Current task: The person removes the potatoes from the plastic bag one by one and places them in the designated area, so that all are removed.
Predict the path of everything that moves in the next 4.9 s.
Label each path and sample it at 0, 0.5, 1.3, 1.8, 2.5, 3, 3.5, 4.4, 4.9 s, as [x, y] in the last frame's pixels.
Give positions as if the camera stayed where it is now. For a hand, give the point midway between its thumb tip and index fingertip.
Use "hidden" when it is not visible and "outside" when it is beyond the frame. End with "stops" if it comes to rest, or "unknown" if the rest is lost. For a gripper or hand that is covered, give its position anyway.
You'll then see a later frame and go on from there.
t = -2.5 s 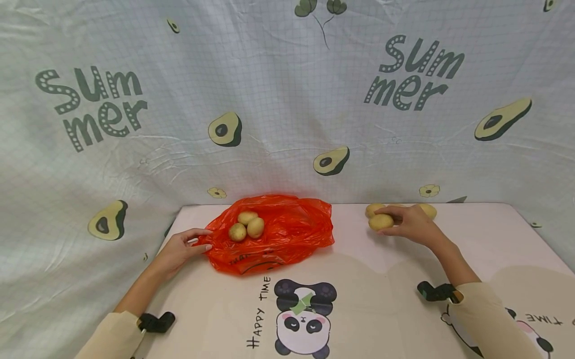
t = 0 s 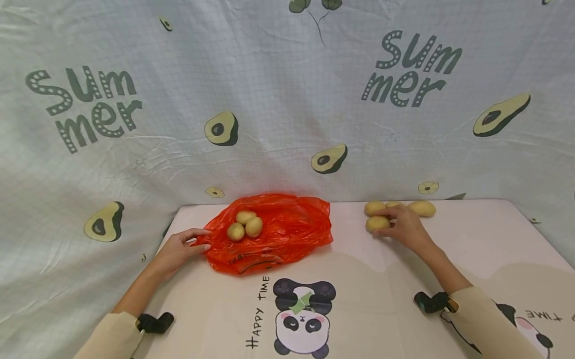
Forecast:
right hand: [371, 225] [375, 225] [376, 222] [375, 217] [350, 222] [325, 222] [298, 219] [276, 215] [266, 214]

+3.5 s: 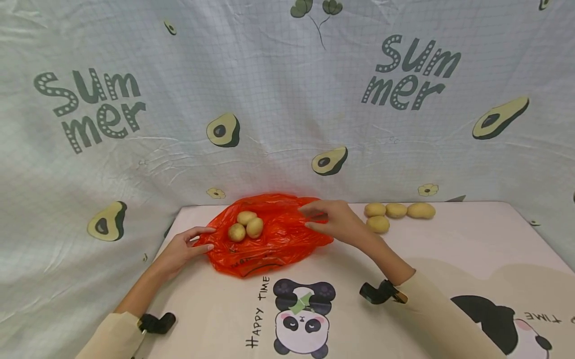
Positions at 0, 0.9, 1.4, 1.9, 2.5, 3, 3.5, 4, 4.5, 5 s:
yellow potato: [254, 227] [254, 227] [254, 227] [254, 227] [255, 228] [259, 228] [277, 220] [293, 216] [296, 215] [300, 216]
right hand: [299, 220] [277, 215] [267, 214] [252, 224] [247, 230] [252, 231] [272, 220] [283, 216] [288, 219] [291, 221]

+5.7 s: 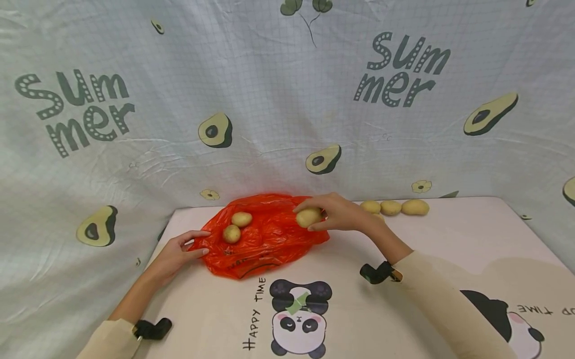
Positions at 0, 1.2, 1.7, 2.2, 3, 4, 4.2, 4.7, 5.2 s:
yellow potato: [308, 216] [352, 213] [369, 218] [385, 222] [406, 222] [402, 220] stops
right hand: [297, 222] [342, 217] [360, 222] [377, 224] [398, 225] [397, 222] stops

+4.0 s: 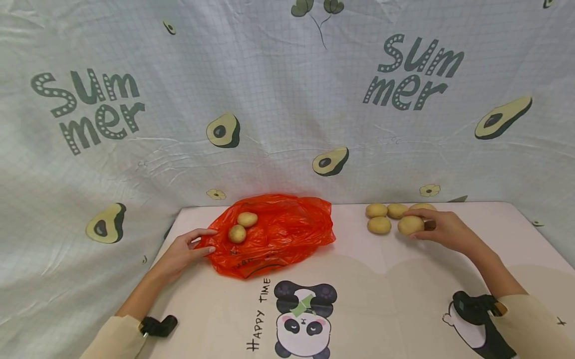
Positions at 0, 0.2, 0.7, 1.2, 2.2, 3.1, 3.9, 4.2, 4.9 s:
right hand: [405, 226] [405, 226] [404, 226] [402, 225] [400, 226] [400, 222] [404, 220] [397, 217] [350, 223]

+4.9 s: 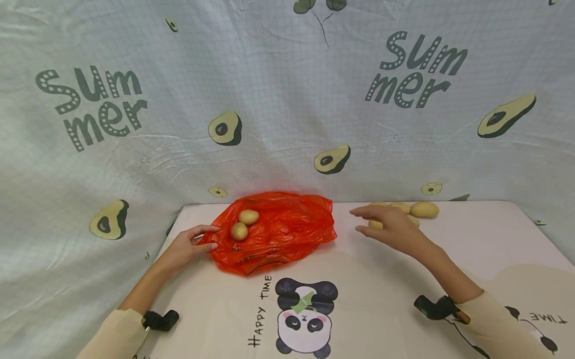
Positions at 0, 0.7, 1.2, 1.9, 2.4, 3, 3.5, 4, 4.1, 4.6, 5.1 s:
yellow potato: [249, 216] [249, 216] [249, 216] [249, 216] [248, 216] [251, 218] [268, 220] [283, 217] [285, 216] [291, 211] [303, 216]
right hand: [351, 221] [307, 224] [278, 218] [247, 213] [238, 214] [242, 221] [259, 223] [274, 220] [276, 220] [285, 215] [297, 219]

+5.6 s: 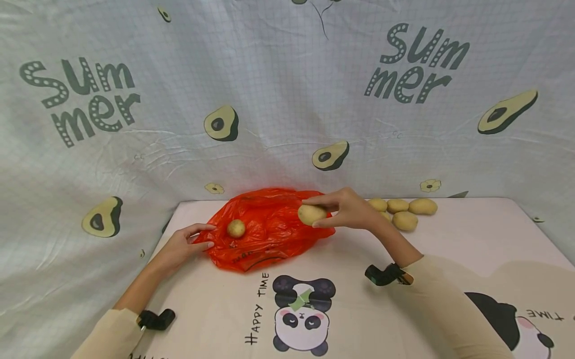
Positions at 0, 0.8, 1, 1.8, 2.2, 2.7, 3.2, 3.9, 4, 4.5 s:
yellow potato: [312, 213] [328, 217] [334, 216] [362, 213] [374, 214] [384, 215] [403, 213] [434, 220] stops
right hand: [305, 216] [322, 218] [327, 218] [354, 215] [367, 216] [376, 214] [394, 213] [427, 221] stops

